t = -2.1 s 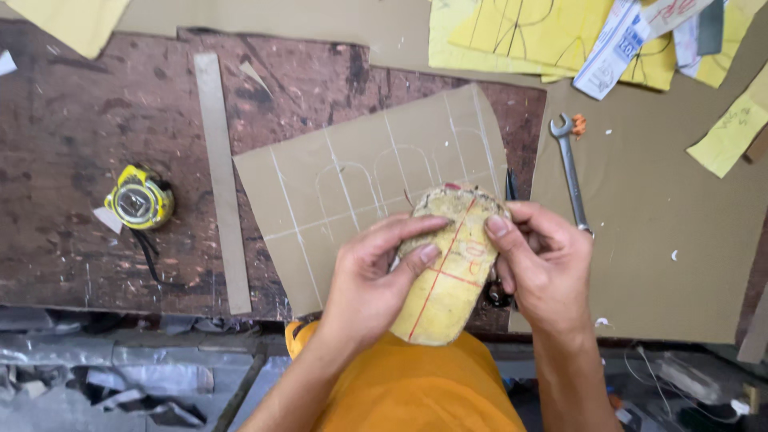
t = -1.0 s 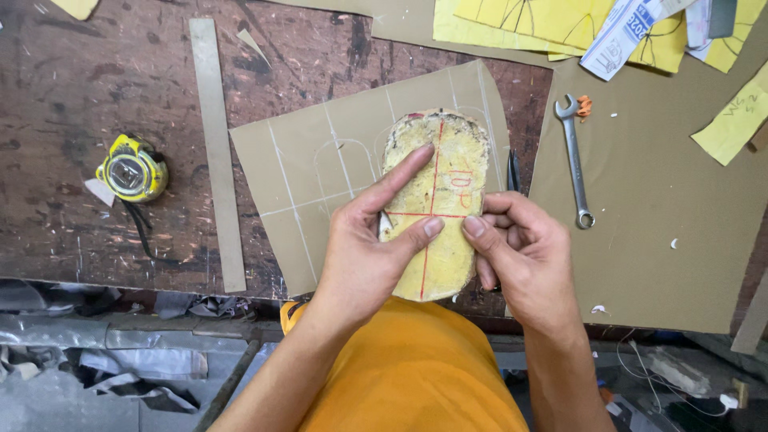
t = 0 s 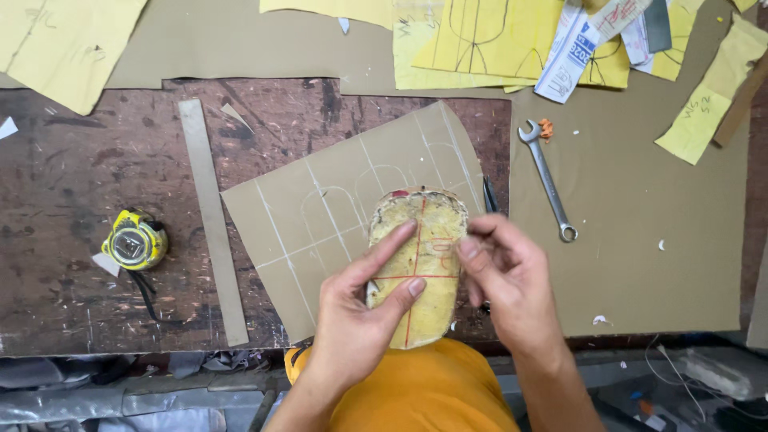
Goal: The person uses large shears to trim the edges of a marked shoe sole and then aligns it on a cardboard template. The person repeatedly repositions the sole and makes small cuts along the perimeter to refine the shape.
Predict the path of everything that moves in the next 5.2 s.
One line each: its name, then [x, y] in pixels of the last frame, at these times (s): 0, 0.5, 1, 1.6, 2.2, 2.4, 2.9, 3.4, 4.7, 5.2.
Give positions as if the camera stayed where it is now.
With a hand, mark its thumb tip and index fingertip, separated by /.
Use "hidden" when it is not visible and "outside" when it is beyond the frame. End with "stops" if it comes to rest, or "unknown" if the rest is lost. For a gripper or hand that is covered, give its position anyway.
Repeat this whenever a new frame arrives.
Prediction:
yellow sole with red cross lines: [415, 268] [421, 284] [416, 286] [392, 272] [371, 279] [367, 285] [362, 290] [359, 291] [371, 297] [373, 301]
large black shears: [491, 206] [491, 206] [491, 206] [499, 234] [501, 261] [467, 286] [428, 312] [428, 313] [451, 308] [462, 306]
left hand: [422, 284]/[410, 224] [424, 302]/[421, 219] [432, 298]/[425, 224] [410, 279]/[381, 204] [393, 289]/[357, 207] [387, 292]/[342, 211] [382, 292]/[327, 221] [381, 291]/[322, 222] [391, 303]/[349, 227] [391, 310]/[362, 236]
right hand: [464, 243]/[459, 231] [474, 233]/[463, 226] [467, 236]/[458, 228] [491, 289]/[514, 256] [502, 306]/[493, 298] [492, 339]/[471, 317] [450, 361]/[438, 340] [454, 364]/[440, 339] [481, 361]/[475, 333] [498, 359]/[489, 332]

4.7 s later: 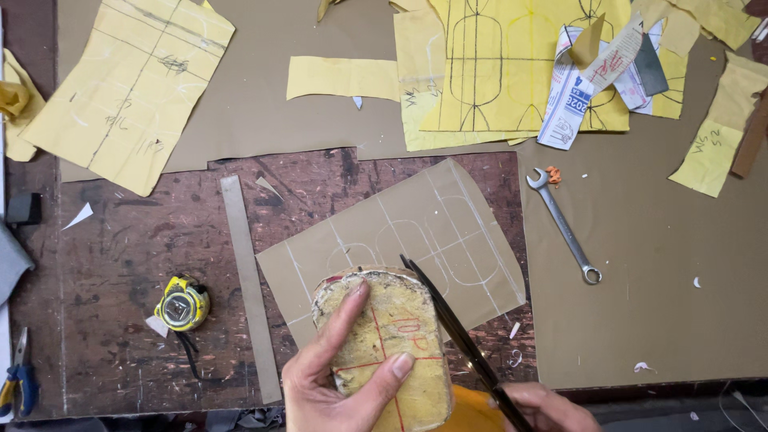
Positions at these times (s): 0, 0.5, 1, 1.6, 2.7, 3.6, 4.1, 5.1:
yellow sole with red cross lines: [384, 352] [386, 356] [403, 361] [406, 366] [410, 372] [411, 378] [410, 379] [399, 379]
large black shears: [478, 364] [489, 362] [498, 357] [493, 357] [514, 357] [531, 364] [534, 364] [546, 362]
left hand: [402, 357]/[364, 290] [403, 364]/[374, 297] [419, 372]/[385, 299] [422, 375]/[389, 307] [428, 381]/[397, 315] [427, 387]/[406, 320] [427, 388]/[410, 323] [412, 400]/[415, 331]
right hand: [514, 422]/[506, 391] [532, 420]/[520, 389] [541, 416]/[529, 393] [546, 424]/[531, 392] [579, 429]/[556, 384] outside/[577, 389] outside/[581, 388] outside/[604, 386]

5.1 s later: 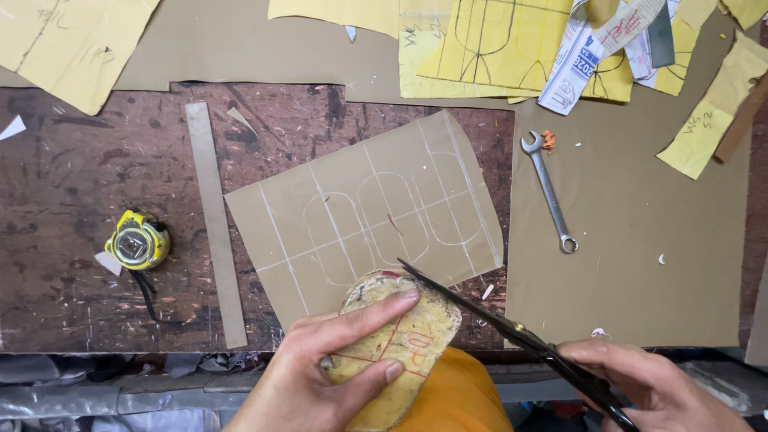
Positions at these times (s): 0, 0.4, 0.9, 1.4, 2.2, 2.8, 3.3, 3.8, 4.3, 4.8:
yellow sole with red cross lines: [386, 352] [383, 356] [379, 356] [374, 358] [369, 361] [360, 373] [349, 380] [351, 384] [345, 399] [348, 409]
large black shears: [517, 332] [520, 336] [524, 334] [524, 333] [521, 336] [521, 342] [531, 345] [527, 350] [542, 351] [551, 357]
left hand: [398, 373]/[409, 301] [395, 376]/[415, 300] [387, 382]/[418, 304] [388, 384]/[421, 303] [381, 391]/[419, 314] [375, 398]/[420, 331] [363, 404]/[419, 340] [364, 410]/[419, 350] [346, 424]/[423, 376] [332, 423]/[427, 396]
right hand: [601, 419]/[568, 357] [596, 414]/[570, 361] [607, 407]/[580, 363] [588, 411]/[562, 351] [595, 400]/[569, 352] [606, 417]/[574, 354] [629, 407]/[593, 360] [608, 401]/[582, 356] [643, 408]/[605, 354] [671, 408]/[617, 352]

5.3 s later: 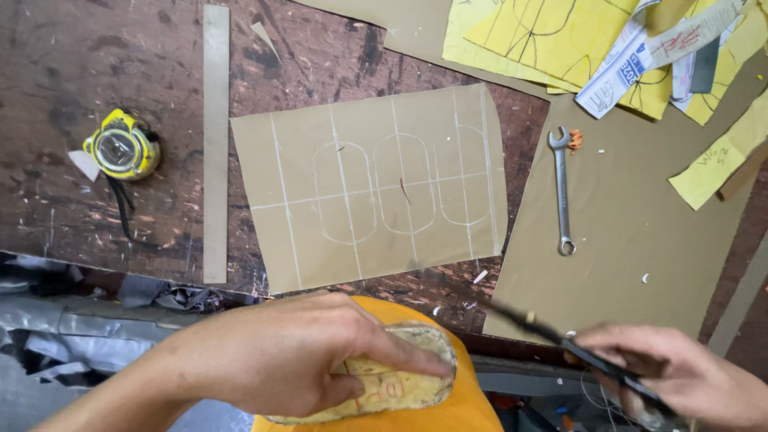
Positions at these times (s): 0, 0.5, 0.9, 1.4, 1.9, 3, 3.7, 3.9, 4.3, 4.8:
yellow sole with red cross lines: [362, 372] [390, 358] [382, 356] [379, 357] [370, 361] [399, 334] [390, 332] [396, 330] [393, 329] [386, 328]
large black shears: [529, 323] [522, 333] [509, 345] [502, 340] [497, 344] [485, 326] stops
left hand: [346, 393]/[446, 377] [368, 384]/[469, 348] [362, 380]/[462, 338] [365, 377]/[467, 330] [361, 387]/[457, 348] [398, 359]/[444, 278] [383, 361]/[442, 284] [388, 355]/[445, 280] stops
right hand: [617, 388]/[584, 346] [604, 403]/[581, 354] [582, 414]/[563, 356] [578, 420]/[557, 350] [590, 414]/[559, 356] [543, 409]/[530, 347] [556, 407]/[539, 349] [556, 407]/[532, 353] [548, 408]/[527, 357] [552, 405]/[538, 350]

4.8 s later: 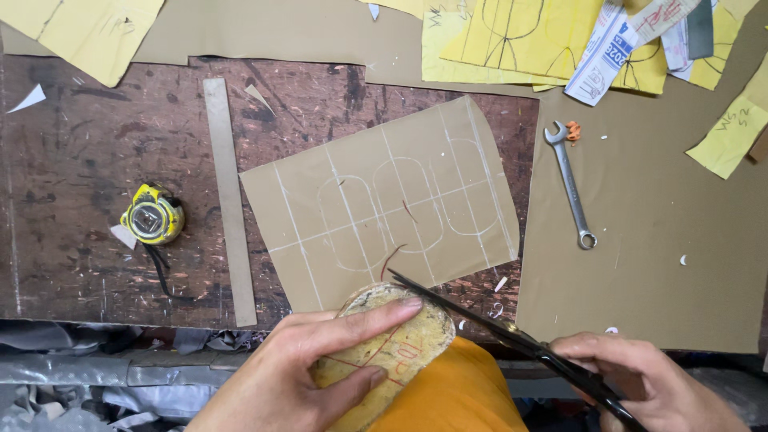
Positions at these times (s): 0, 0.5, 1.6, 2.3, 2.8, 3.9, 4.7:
yellow sole with red cross lines: [374, 358] [385, 342] [419, 350] [382, 349] [351, 297] [358, 282] [366, 281]
large black shears: [510, 334] [521, 287] [560, 182] [480, 157] [621, 190] [565, 136] [567, 164]
left hand: [381, 382]/[416, 304] [402, 353]/[389, 266] [402, 312]/[420, 305] [401, 305]/[420, 293] [367, 360]/[351, 286] [317, 328]/[351, 296] [364, 369]/[241, 284]
right hand: [588, 410]/[565, 353] [549, 339]/[521, 336] [493, 301]/[510, 261] [459, 288]/[471, 248] [471, 287]/[508, 259] [471, 284]/[503, 242] [469, 290]/[499, 252]

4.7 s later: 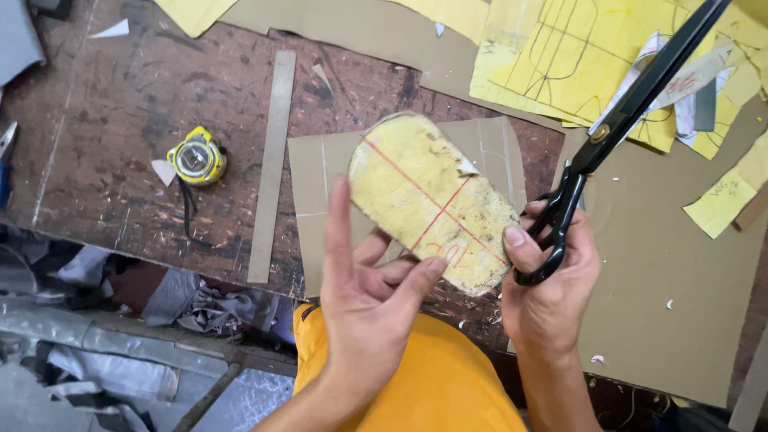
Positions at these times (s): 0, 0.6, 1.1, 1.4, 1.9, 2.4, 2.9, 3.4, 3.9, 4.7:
yellow sole with red cross lines: [436, 205] [438, 199] [412, 216] [397, 218] [398, 220] [411, 221] [414, 222] [405, 219] [408, 206] [410, 200]
large black shears: [602, 134] [583, 137] [599, 166] [574, 170] [540, 171] [552, 179] [560, 182] [551, 172] [540, 165] [534, 162]
left hand: [432, 261]/[344, 179] [428, 257]/[371, 176] [437, 259]/[384, 180] [436, 251]/[393, 181] [434, 247]/[398, 182] [398, 232]/[351, 166] [419, 241]/[382, 172] [417, 241]/[369, 161] [418, 232]/[367, 149] [427, 240]/[375, 144]
right hand: [511, 235]/[537, 210] [513, 239]/[532, 212] [489, 259]/[525, 238] [478, 265]/[509, 239] [472, 272]/[495, 245] [474, 272]/[503, 245] [476, 272]/[504, 244] [485, 280]/[501, 248] [484, 278]/[498, 247] [480, 266]/[496, 241]

